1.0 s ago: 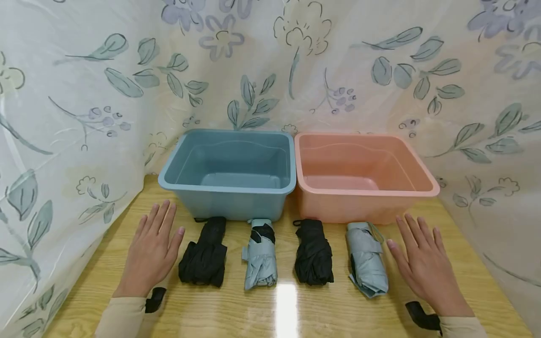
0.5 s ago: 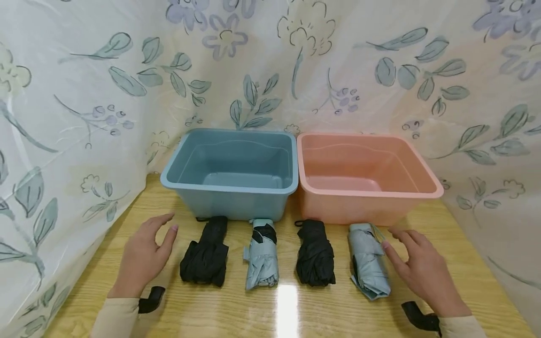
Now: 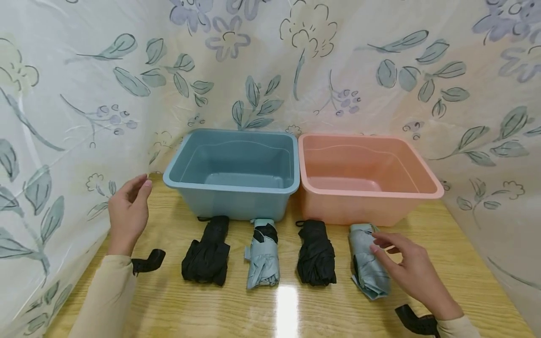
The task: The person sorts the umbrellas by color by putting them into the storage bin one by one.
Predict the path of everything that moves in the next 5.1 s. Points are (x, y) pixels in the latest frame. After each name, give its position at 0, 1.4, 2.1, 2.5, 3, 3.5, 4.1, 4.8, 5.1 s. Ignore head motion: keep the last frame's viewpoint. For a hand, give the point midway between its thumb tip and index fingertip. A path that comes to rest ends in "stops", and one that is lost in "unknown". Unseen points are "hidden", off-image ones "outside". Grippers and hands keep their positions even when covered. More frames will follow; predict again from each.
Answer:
light blue folded umbrella: (369, 261) (369, 261) (369, 261) (369, 261) (367, 261) (367, 260) (368, 260) (342, 234) (291, 194)
left hand: (148, 177) (172, 158) stops
right hand: (374, 242) (374, 238) (366, 237) (362, 237) (360, 239) (360, 239) (360, 239) (334, 210) (283, 172)

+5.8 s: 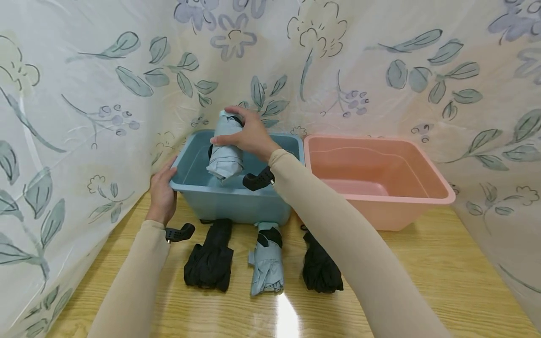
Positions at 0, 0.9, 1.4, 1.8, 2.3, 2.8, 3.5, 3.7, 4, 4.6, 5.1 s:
light blue folded umbrella: (226, 146) (205, 160) (198, 166) (200, 171) hidden hidden (225, 181) stops
right hand: (220, 123) (202, 142) (197, 151) (198, 150) (195, 147) (201, 144) (223, 142) (234, 158) (254, 191) (302, 227) (344, 235)

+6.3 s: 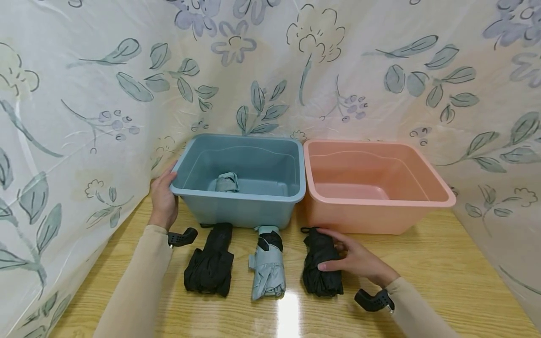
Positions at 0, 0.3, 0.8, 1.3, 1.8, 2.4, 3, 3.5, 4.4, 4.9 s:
black folded umbrella: (322, 262) (322, 262) (323, 263) (325, 264) (327, 266) (326, 267) (337, 243) (345, 168) (327, 170) (325, 174)
right hand: (320, 247) (318, 243) (320, 244) (324, 247) (323, 249) (321, 250) (334, 223) (344, 148) (321, 156) (315, 168)

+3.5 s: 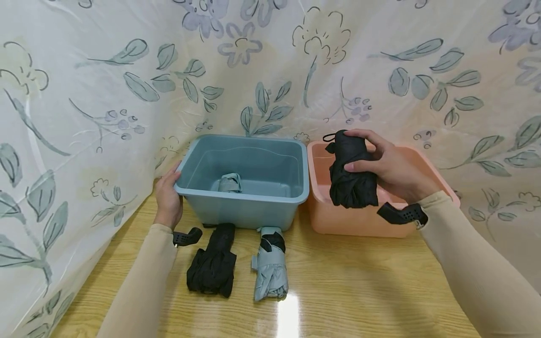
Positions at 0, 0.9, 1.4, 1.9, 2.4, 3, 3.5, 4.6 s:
black folded umbrella: (352, 170) (331, 172) (329, 176) (326, 178) (325, 181) (326, 189) stops
right hand: (348, 150) (324, 158) (319, 170) (317, 174) (318, 176) (318, 171) (322, 166) (324, 204)

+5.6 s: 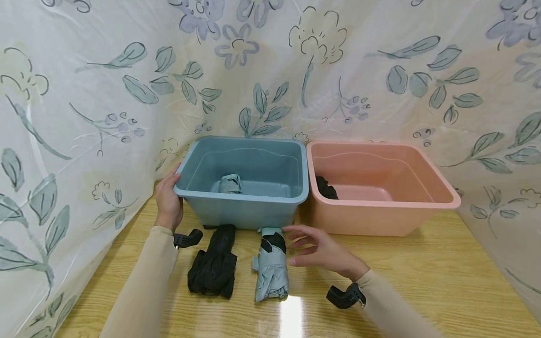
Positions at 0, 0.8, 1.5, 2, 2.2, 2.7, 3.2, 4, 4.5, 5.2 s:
light blue folded umbrella with black patch: (271, 265) (271, 265) (271, 264) (273, 268) (274, 268) (276, 276) (275, 270) (256, 178) (248, 163) (245, 177)
right hand: (288, 246) (273, 244) (267, 247) (265, 251) (267, 251) (267, 256) (264, 248) (252, 155) (247, 143) (242, 163)

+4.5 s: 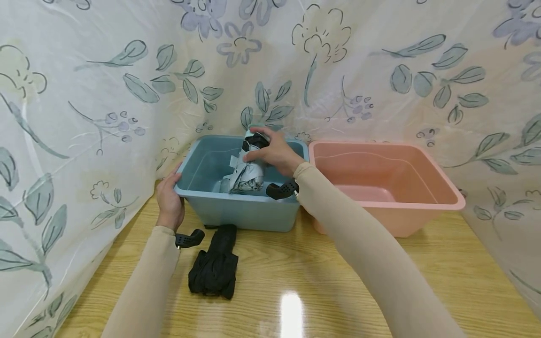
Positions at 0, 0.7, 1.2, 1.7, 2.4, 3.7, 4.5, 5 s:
light blue folded umbrella with black patch: (249, 163) (246, 178) (244, 183) stops
right hand: (248, 143) (243, 163) (241, 172) (237, 173) (236, 167) (246, 235) (220, 242) (214, 244)

